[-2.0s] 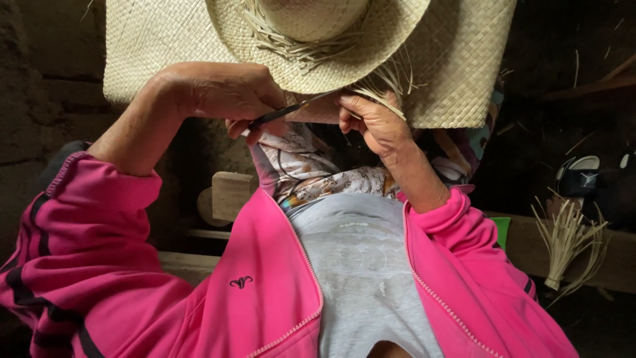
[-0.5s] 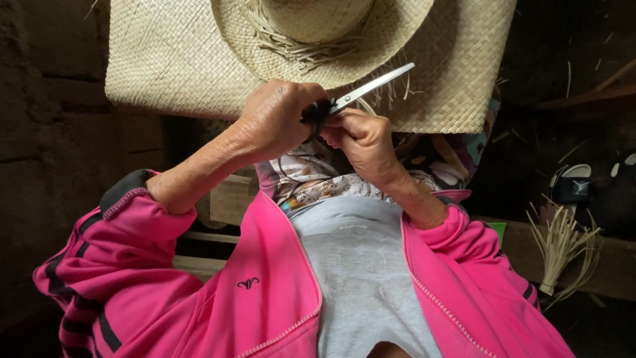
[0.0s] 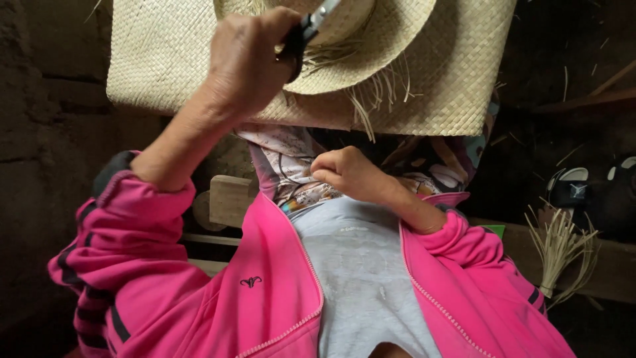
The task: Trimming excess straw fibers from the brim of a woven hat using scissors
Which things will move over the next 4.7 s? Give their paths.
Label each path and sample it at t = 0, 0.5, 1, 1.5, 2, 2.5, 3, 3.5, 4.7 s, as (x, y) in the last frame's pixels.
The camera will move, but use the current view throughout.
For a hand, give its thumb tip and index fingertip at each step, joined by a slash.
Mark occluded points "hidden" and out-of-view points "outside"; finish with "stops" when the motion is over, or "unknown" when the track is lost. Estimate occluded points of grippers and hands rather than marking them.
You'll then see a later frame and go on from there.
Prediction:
black-handled scissors: (310, 26) (344, 74) (337, 67) (338, 68) (338, 77) (336, 77) (335, 75) (337, 72) (281, 131)
woven straw hat: (333, 30) (320, 23) (319, 20) (320, 21) (318, 27) (318, 29) (318, 32) (319, 30) (319, 37)
left hand: (298, 40)/(299, 25) (322, 92)/(323, 64) (309, 99)/(323, 71) (312, 99)/(327, 72) (315, 104)/(324, 77) (317, 102)/(323, 77) (313, 103)/(322, 79) (314, 102)/(324, 76) (269, 159)/(249, 164)
right hand: (315, 175)/(312, 178) (359, 113)/(354, 98) (346, 94)/(363, 113) (344, 96)/(356, 103) (343, 100)/(356, 103) (349, 99)/(348, 105) (352, 105)/(348, 88) (342, 101)/(345, 94) (340, 103)/(343, 110)

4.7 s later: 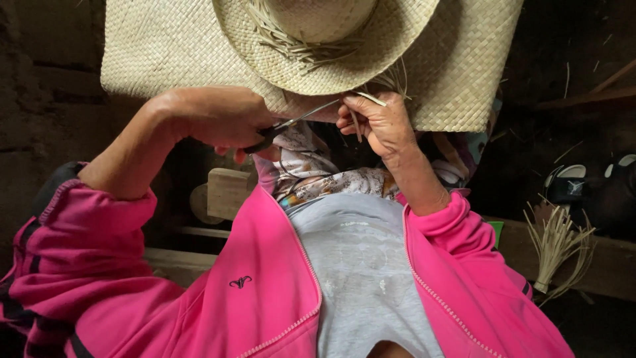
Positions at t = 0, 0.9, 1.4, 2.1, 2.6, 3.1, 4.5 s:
black-handled scissors: (284, 124) (289, 118) (297, 112) (301, 110) (303, 112) (288, 127) (360, 87)
left hand: (272, 153)/(250, 158) (280, 153)/(252, 151) (291, 135)/(270, 147) (299, 134)/(266, 142) (302, 135)/(269, 143) (268, 141)/(252, 144) (324, 101)/(335, 75)
right hand: (344, 96)/(346, 104) (345, 97)/(348, 103) (344, 96)/(346, 104) (347, 98)/(350, 106) (347, 98)/(352, 105) (345, 121)/(349, 119) (353, 124)/(360, 139)

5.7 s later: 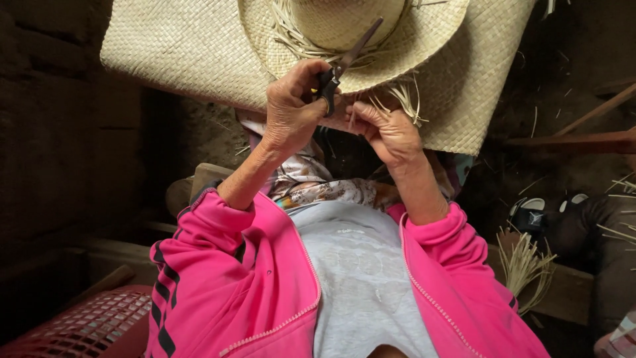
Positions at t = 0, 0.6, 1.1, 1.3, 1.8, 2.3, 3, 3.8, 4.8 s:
black-handled scissors: (340, 68) (344, 84) (298, 136) (297, 130) (306, 123) (308, 119) (320, 112) (345, 100) (386, 83)
woven straw hat: (350, 26) (350, 35) (349, 39) (348, 38) (345, 40) (346, 41) (347, 40) (357, 37) (355, 29)
left hand: (328, 95)/(331, 73) (328, 106)/(334, 76) (279, 157)/(268, 150) (286, 158)/(261, 160) (291, 145)/(270, 148) (300, 144)/(270, 144) (315, 134)/(281, 135) (324, 115)/(315, 108) (352, 98)/(360, 74)
right hand: (357, 107)/(353, 106) (362, 106)/(359, 114) (355, 111)/(353, 117) (356, 110)/(354, 116) (354, 111)/(352, 119) (356, 112)/(351, 119) (355, 112)/(353, 120) (336, 142)/(329, 128) (345, 151)/(339, 151)

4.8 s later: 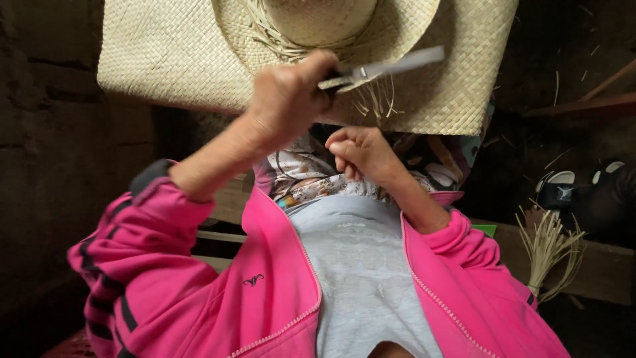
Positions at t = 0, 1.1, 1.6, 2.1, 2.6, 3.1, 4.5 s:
black-handled scissors: (362, 75) (335, 75) (333, 70) (335, 72) (298, 103) (280, 128) (290, 110)
left hand: (331, 94)/(333, 68) (310, 101)/(319, 80) (314, 95)/(317, 74) (316, 98)/(320, 75) (286, 136)/(265, 128) (270, 159)/(242, 161) (286, 137)/(250, 144)
right hand: (333, 147)/(328, 147) (354, 87)/(331, 95) (345, 101)/(338, 92) (343, 96)/(336, 97) (347, 100)/(341, 108) (343, 102)/(344, 112) (339, 107)/(338, 116)

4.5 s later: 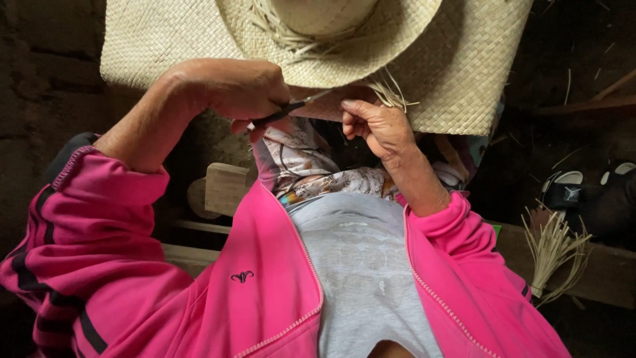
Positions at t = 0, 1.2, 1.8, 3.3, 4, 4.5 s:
black-handled scissors: (296, 105) (360, 77) (358, 81) (307, 105) (285, 121) (287, 120)
left hand: (291, 133)/(254, 140) (325, 93)/(342, 74) (321, 99)/(331, 70) (288, 130)/(287, 129) (275, 141)/(254, 152) (269, 140)/(256, 152)
right hand: (345, 102)/(344, 111) (353, 104)/(345, 101) (379, 98)/(382, 97) (353, 95)/(356, 102) stops

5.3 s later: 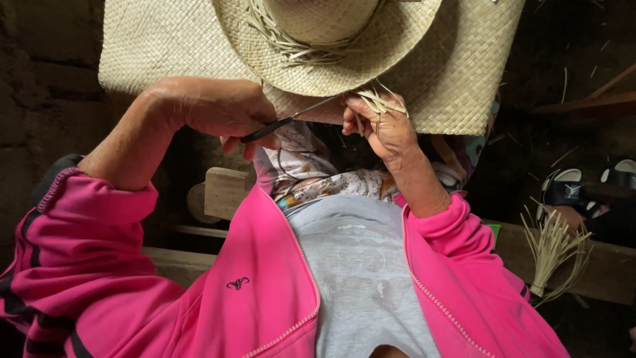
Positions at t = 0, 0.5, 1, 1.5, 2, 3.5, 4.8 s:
black-handled scissors: (286, 120) (291, 119) (301, 110) (301, 113) (285, 130) (351, 85) (343, 67)
left hand: (278, 148)/(256, 154) (282, 146)/(267, 153) (295, 132)/(268, 144) (290, 134)/(274, 139) (259, 143)/(248, 141) (316, 104)/(328, 74) (332, 92)/(328, 69)
right hand: (347, 97)/(353, 109) (347, 98)/(353, 110) (348, 101)/(354, 110) (348, 103)/(358, 116) (333, 127)/(334, 127) (359, 103)/(357, 100) (343, 97)/(345, 102)

